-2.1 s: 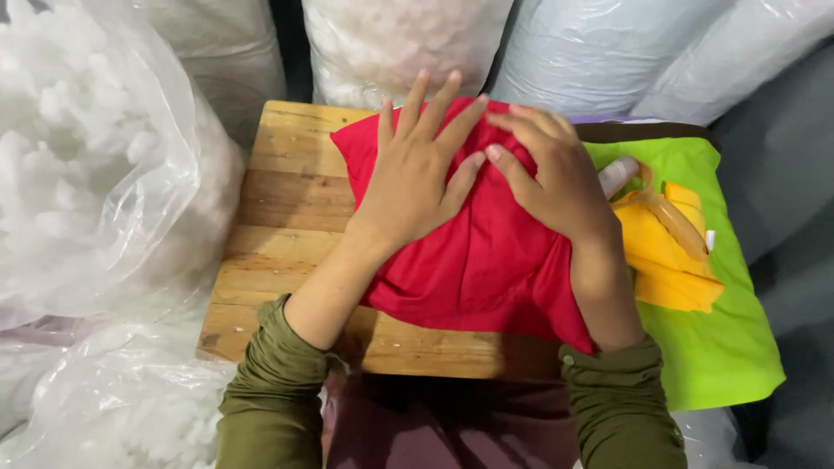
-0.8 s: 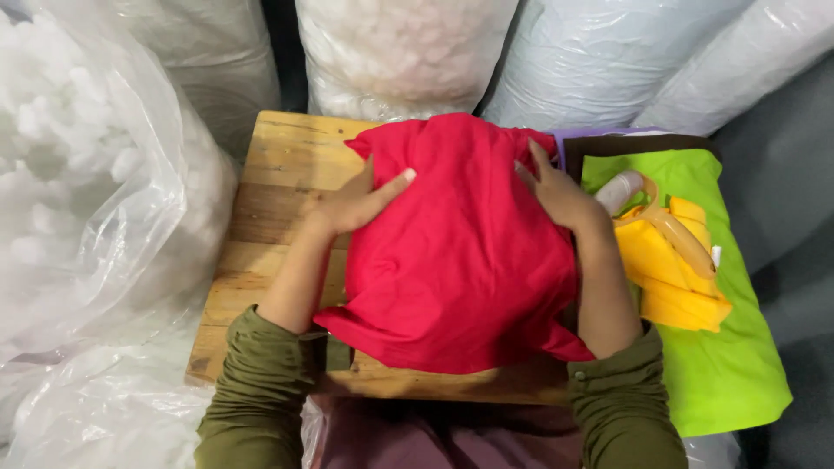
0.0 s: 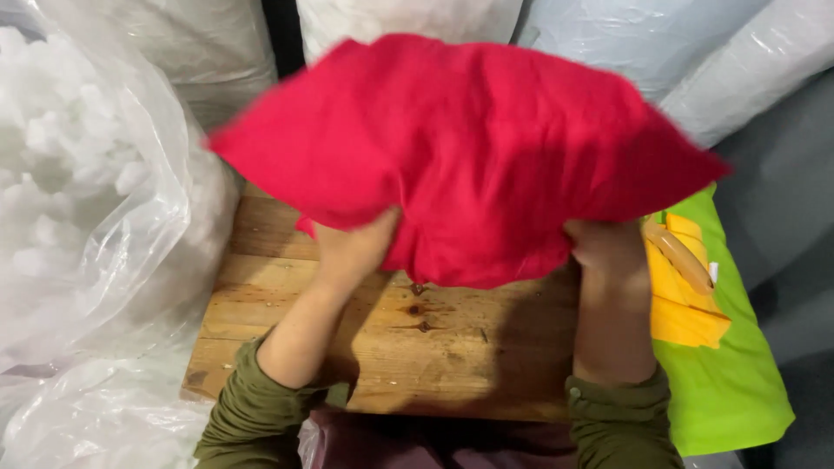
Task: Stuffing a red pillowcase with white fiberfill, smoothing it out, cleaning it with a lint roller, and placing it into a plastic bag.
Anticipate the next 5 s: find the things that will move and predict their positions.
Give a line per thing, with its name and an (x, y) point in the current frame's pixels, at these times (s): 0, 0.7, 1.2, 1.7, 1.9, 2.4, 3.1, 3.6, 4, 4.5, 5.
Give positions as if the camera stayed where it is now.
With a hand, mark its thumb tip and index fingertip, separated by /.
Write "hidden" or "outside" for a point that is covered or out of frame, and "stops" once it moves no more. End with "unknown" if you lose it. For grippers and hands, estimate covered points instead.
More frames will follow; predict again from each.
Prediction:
red pillow: (469, 156) (442, 248) (442, 244) (441, 240) (438, 256) (436, 256) (430, 261) (431, 257) (432, 265) (421, 261) (425, 261)
left hand: (394, 200)/(344, 162) (320, 212)/(366, 187) (445, 224)/(448, 168) (385, 163)/(349, 136) (382, 163)/(354, 137) (373, 153)/(349, 116) (424, 213)/(427, 161) (435, 214)/(434, 170) (416, 198)/(421, 165) (434, 222)/(445, 177) (437, 246)/(430, 192)
right hand: (634, 194)/(641, 157) (588, 223)/(557, 206) (456, 217)/(456, 169) (494, 208)/(508, 179) (492, 202)/(500, 181) (508, 149)/(517, 125) (449, 220)/(445, 175) (432, 245)/(432, 209) (382, 328)/(364, 279) (426, 300)/(402, 261) (442, 262)/(441, 215)

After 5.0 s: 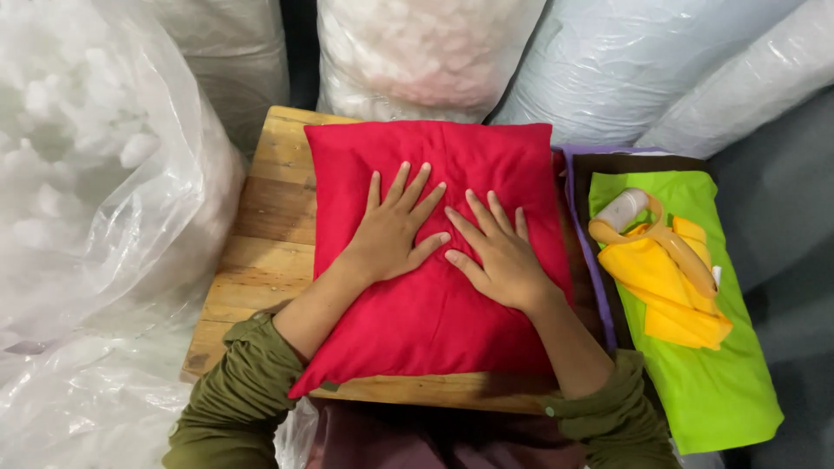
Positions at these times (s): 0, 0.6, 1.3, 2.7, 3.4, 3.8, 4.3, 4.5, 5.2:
lint roller with yellow handle: (650, 231) (650, 231) (650, 231) (650, 231) (650, 231) (650, 231) (650, 231) (650, 231) (656, 194)
left hand: (449, 235)/(445, 180) (427, 213)/(421, 159) (379, 155)/(348, 144) (367, 277)/(402, 213) (426, 205)/(420, 155) (419, 202)/(419, 159) (406, 188)/(404, 139) (401, 191)/(389, 145) (344, 157)/(317, 140)
right hand: (454, 252)/(454, 204) (410, 325)/(401, 267) (541, 175)/(540, 160) (550, 250)/(514, 223) (456, 195)/(463, 146) (422, 239)/(421, 192) (414, 260)/(414, 205) (436, 234)/(439, 189) (672, 220)/(681, 202)

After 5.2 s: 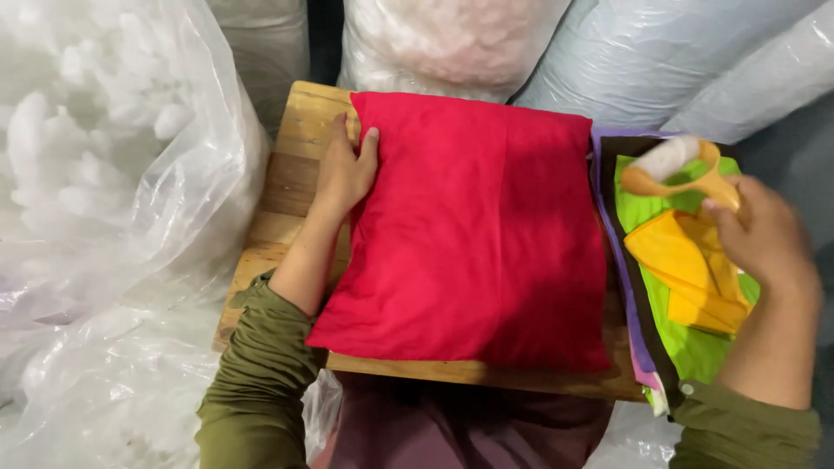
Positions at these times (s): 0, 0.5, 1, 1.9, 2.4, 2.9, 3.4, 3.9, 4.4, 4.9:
lint roller with yellow handle: (691, 176) (404, 100) (609, 181) (542, 193) (537, 215) (504, 224) (552, 256) (464, 265) (577, 305) (432, 302)
left hand: (374, 131)/(345, 113) (364, 132)/(375, 112) (353, 124)/(360, 112) (374, 156)/(372, 159) (382, 164)/(365, 201) (367, 171)/(350, 193) (384, 197)/(358, 169) (347, 255)/(340, 212) (341, 256)/(342, 219) (344, 258)/(344, 222)
right hand: (705, 203)/(714, 185) (433, 76)/(459, 92) (636, 151)/(666, 183) (572, 160)/(590, 195) (590, 181)/(588, 198) (537, 200)/(553, 225) (616, 237)/(605, 235) (497, 239)/(514, 260) (634, 284)/(636, 308) (464, 288)/(485, 291)

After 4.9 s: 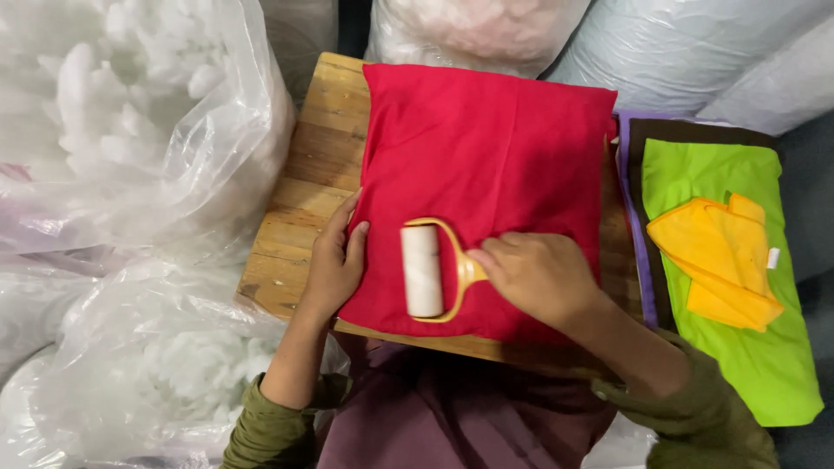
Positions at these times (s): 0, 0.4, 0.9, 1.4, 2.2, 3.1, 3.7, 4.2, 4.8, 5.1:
lint roller with yellow handle: (443, 270) (647, 274) (433, 165) (657, 217) (576, 158) (566, 219) (452, 132) (630, 208) (440, 213) (591, 230)
left hand: (360, 223)/(362, 187) (371, 175)/(347, 138) (398, 134)/(393, 108) (405, 130)/(384, 108) (402, 134)/(387, 91) (402, 129)/(398, 107) (415, 147)/(415, 123) (407, 141)/(403, 112) stops
right hand: (476, 259)/(497, 263) (698, 271)/(700, 280) (473, 138)/(490, 157) (694, 189)/(711, 217) (606, 117)/(630, 160) (598, 188)/(607, 220) (499, 104)/(520, 136) (666, 175)/(682, 210) (474, 180)/(489, 205) (629, 203)/(636, 240)

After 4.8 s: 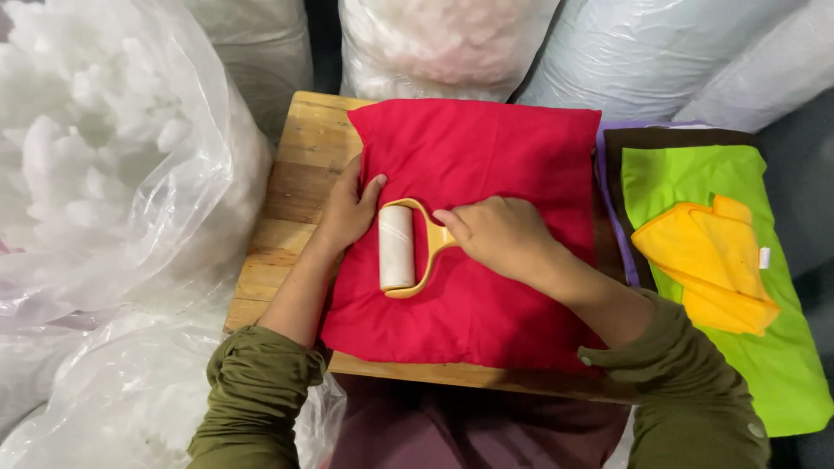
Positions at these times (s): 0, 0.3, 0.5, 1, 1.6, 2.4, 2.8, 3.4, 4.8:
lint roller with yellow handle: (417, 245) (573, 248) (645, 204) (625, 113) (683, 141) (470, 146) (618, 200) (462, 211) (640, 328)
left hand: (386, 171)/(379, 145) (382, 170)/(374, 144) (378, 165)/(363, 146) (427, 201)/(394, 139) (391, 206)/(412, 171) (392, 204)/(364, 138) (375, 180)/(349, 150) (380, 199)/(365, 154) (370, 242)/(357, 195)
right hand: (446, 210)/(466, 233) (606, 219)/(620, 255) (670, 211)/(673, 252) (593, 140)/(598, 164) (679, 184)/(674, 204) (492, 126)/(518, 152) (639, 181)/(653, 208) (481, 194)/(506, 215) (675, 329)/(692, 361)

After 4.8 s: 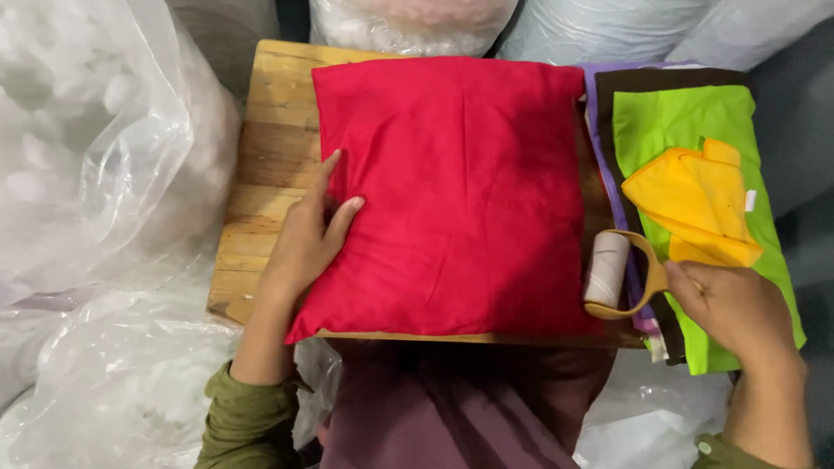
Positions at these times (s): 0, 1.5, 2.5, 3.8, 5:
red pillow: (453, 202) (459, 206) (460, 207) (468, 205) (491, 217)
lint roller with yellow handle: (629, 275) (496, 103) (517, 197) (724, 171) (742, 192)
left hand: (354, 202)/(337, 152) (445, 178)/(422, 115) (424, 161)/(406, 114) (399, 142)/(372, 98) (482, 251)/(497, 188)
right hand: (664, 274)/(679, 303) (511, 149)/(510, 108) (547, 229)/(529, 196) (721, 195)/(724, 170) (680, 388)/(695, 388)

